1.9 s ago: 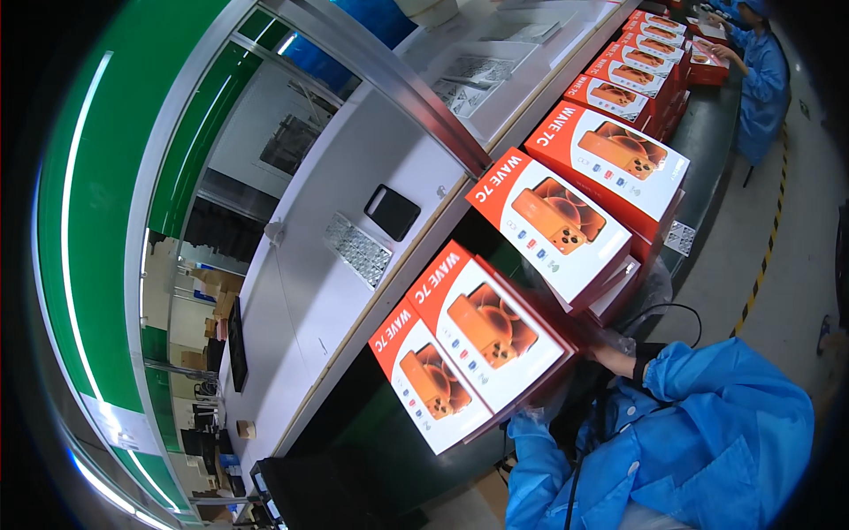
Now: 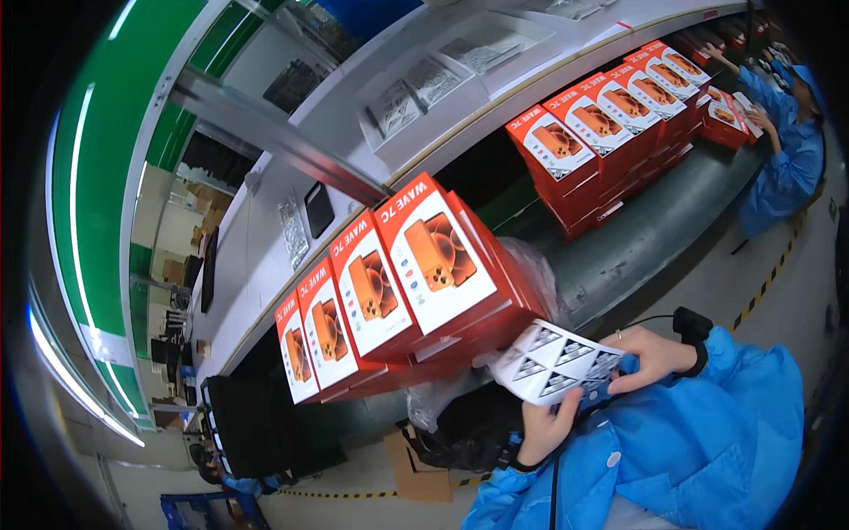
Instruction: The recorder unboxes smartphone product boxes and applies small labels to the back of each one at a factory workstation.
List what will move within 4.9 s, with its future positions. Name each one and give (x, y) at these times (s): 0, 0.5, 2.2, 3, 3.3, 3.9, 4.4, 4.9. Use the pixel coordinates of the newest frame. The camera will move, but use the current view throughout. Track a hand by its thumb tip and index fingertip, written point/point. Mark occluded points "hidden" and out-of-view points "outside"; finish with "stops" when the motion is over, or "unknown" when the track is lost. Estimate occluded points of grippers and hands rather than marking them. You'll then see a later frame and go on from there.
white sheet of triangular labels: (557, 366) (468, 403) (417, 409) (427, 402) (414, 426) (419, 413) (388, 429) (378, 435)
triangular 128 label: hidden (501, 406) (444, 325) (427, 322) stops
triangular 128 label: hidden hidden hidden hidden (396, 432) (381, 383) (372, 346) (371, 347)
left hand: (579, 385)/(577, 372) (507, 420)/(487, 408) (427, 416)/(398, 398) (419, 444)/(412, 415) (433, 434)/(415, 421) (391, 431)/(398, 400) (363, 434)/(368, 410) (356, 440)/(362, 412)
right hand: (610, 393)/(598, 373) (519, 398)/(525, 388) (457, 313)/(469, 313) (423, 400)/(419, 385) (435, 441)/(421, 431) (416, 436)/(410, 421) (375, 336)/(392, 340) (381, 338)/(397, 344)

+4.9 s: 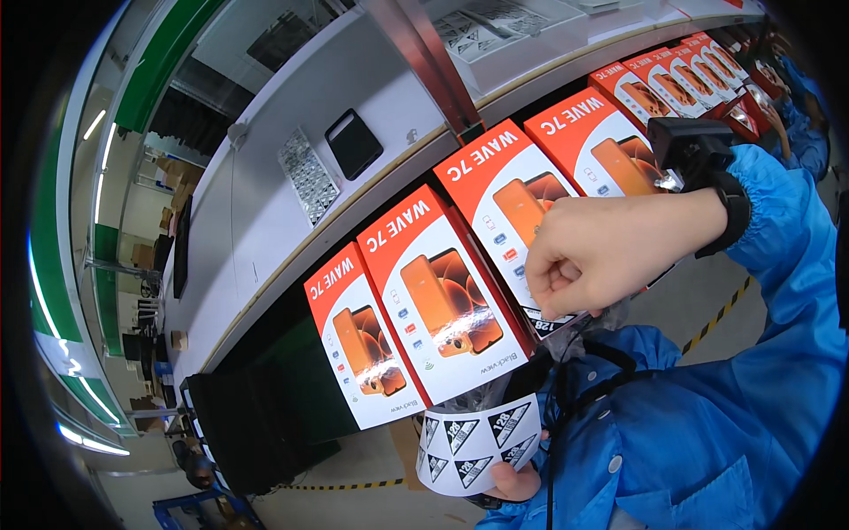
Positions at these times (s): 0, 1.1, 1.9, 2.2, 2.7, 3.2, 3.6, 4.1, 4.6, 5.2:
white sheet of triangular labels: (478, 445) (544, 435) (499, 428) (483, 436) (458, 423) (461, 427) (456, 443) (439, 470) (431, 485) (412, 468)
triangular 128 label: hidden hidden (506, 466) (495, 462) (511, 429) (453, 388) (444, 386) stops
triangular 128 label: hidden hidden hidden hidden hidden hidden hidden (443, 474) (433, 484) (408, 463)
left hand: (485, 467)/(462, 421) (597, 514)/(609, 490) (504, 453)/(495, 448) (497, 450)/(487, 445) (463, 437)/(446, 434) (465, 443)/(445, 441) (453, 460)/(440, 452) (462, 469)/(419, 469) (456, 475)/(419, 485) (412, 474)/(399, 469)
right hand: (565, 305)/(579, 311) (594, 429)/(602, 405) (524, 466)/(518, 457) (515, 464)/(510, 454) (481, 449)/(489, 433) (462, 378)/(479, 372) (461, 395)/(456, 359) (472, 469)/(453, 459) (457, 485)/(443, 475) (427, 463)/(428, 456)

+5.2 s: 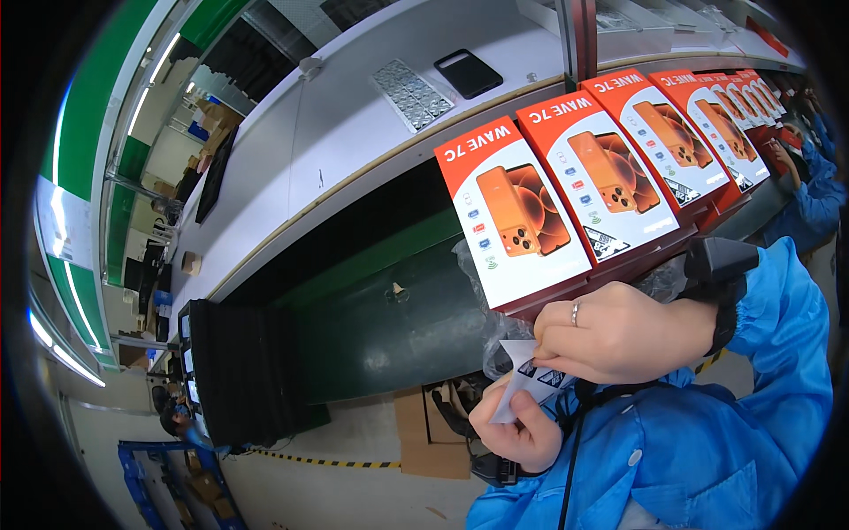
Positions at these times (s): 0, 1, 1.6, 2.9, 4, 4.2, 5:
white sheet of triangular labels: (527, 378) (490, 363) (517, 328) (763, 272) (758, 252) (754, 255) (710, 263)
pair of red and white phone boxes: (557, 192) (557, 192) (552, 197) (736, 150) (685, 236) stops
long row of stacked red phone boxes: (749, 103) (749, 103) (749, 103) (749, 103) (749, 103) (737, 121) (721, 120)
triangular 128 label: (528, 367) (502, 293) hidden hidden hidden hidden hidden
left hand: (520, 391)/(499, 388) (443, 387)/(443, 387) (418, 309)/(429, 249) (756, 241)/(738, 208) (676, 197)/(676, 196) (643, 205)/(632, 197) (626, 197)/(625, 202)
right hand: (552, 366)/(560, 351) (522, 289)/(532, 277) (639, 215)/(615, 150) (833, 226)/(814, 170) (754, 238)/(746, 233) (740, 232)/(736, 223) (706, 247)/(703, 242)

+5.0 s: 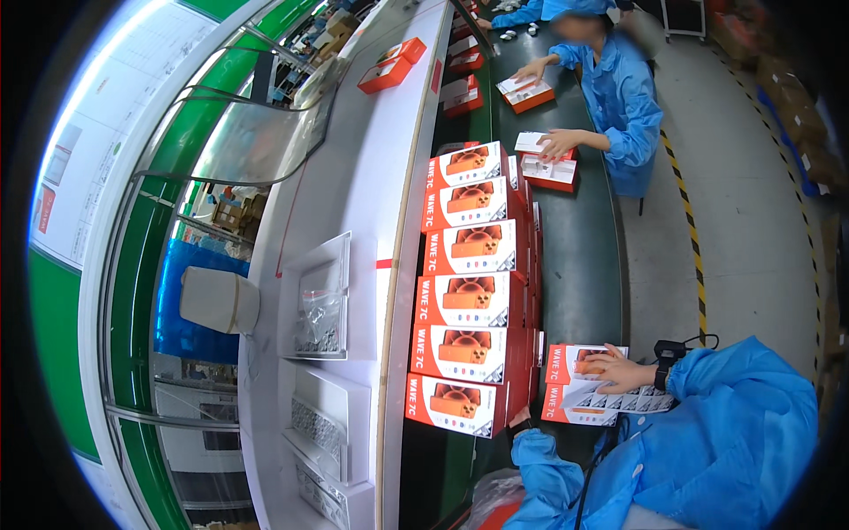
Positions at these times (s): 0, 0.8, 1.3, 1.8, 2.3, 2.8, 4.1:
white sheet of triangular labels: (617, 395) (612, 430) (697, 367) (734, 338) (708, 337) (701, 349) (601, 316)
long row of stacked red phone boxes: (475, 291) (458, 290) (471, 291) stops
round wooden stool: hidden hidden hidden hidden (613, 462) (645, 446) (645, 446)
left hand: (504, 439)/(510, 427) (482, 390)/(490, 377) (604, 497)/(607, 494) (606, 460)/(613, 453) (615, 465)/(617, 453) (687, 438)/(691, 427) (573, 479)/(568, 475)
right hand: (600, 394)/(593, 386) (593, 421)/(580, 406) (702, 359)/(693, 356) (732, 331)/(725, 328) (707, 323)/(700, 320) (698, 340)/(690, 338) (603, 301)/(594, 308)

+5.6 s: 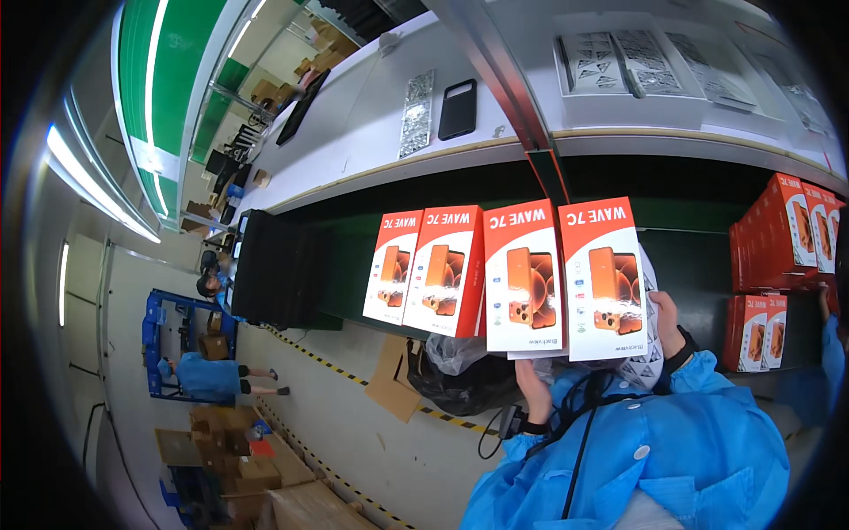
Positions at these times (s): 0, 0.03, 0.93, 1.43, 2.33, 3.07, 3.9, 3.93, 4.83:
white sheet of triangular labels: (645, 342) (644, 343) (666, 412) (673, 408) (686, 401) (667, 411) (623, 468) (620, 470) (627, 413)
double stack of red phone boxes: (564, 281) (565, 282) (682, 304) (683, 330) (689, 324) stops
right hand: (649, 294)/(627, 288) (649, 294)/(626, 290) (721, 339)/(708, 328) (719, 340)/(708, 325) (726, 360)/(719, 343) (667, 429)/(669, 412) (606, 501)/(606, 500) (605, 503)/(605, 502) (625, 439)/(634, 433)

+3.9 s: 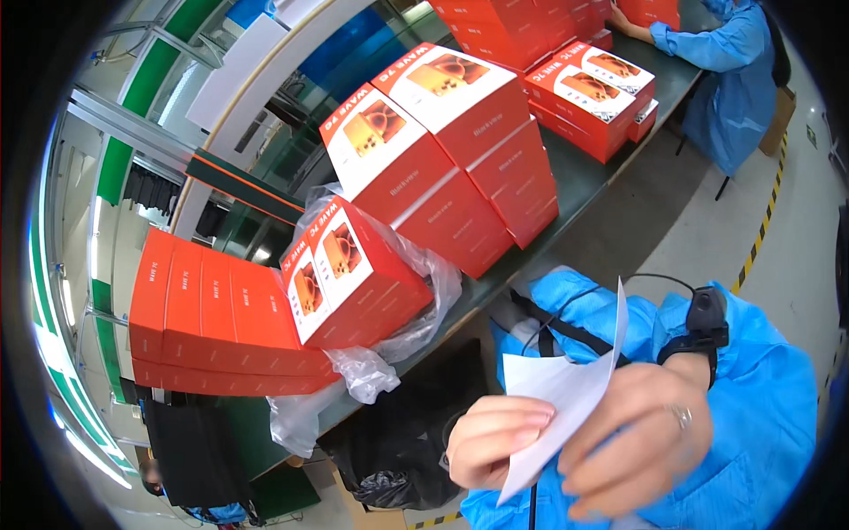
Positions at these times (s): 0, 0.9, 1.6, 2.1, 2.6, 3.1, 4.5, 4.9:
white sheet of triangular labels: (557, 397) (442, 299) (411, 278) (378, 322) (372, 318) (341, 263) (401, 282) (406, 285)
triangular 128 label: hidden (463, 325) (395, 237) (360, 190) (367, 194) (365, 186) stops
triangular 128 label: hidden hidden hidden hidden hidden hidden (444, 124) (454, 143)
left hand: (548, 422)/(520, 417) (484, 339)/(467, 333) (466, 302)/(427, 301) (404, 330)/(351, 339) (398, 326)/(346, 337) (387, 300)/(339, 305) (394, 297)/(350, 301) (391, 303)/(330, 312)
right hand: (594, 486)/(578, 489) (487, 336)/(471, 304) (441, 283)/(440, 269) (373, 177)/(398, 182) (385, 185)/(402, 178) (405, 244)/(392, 218) (454, 111)/(471, 116) (459, 124)/(475, 131)

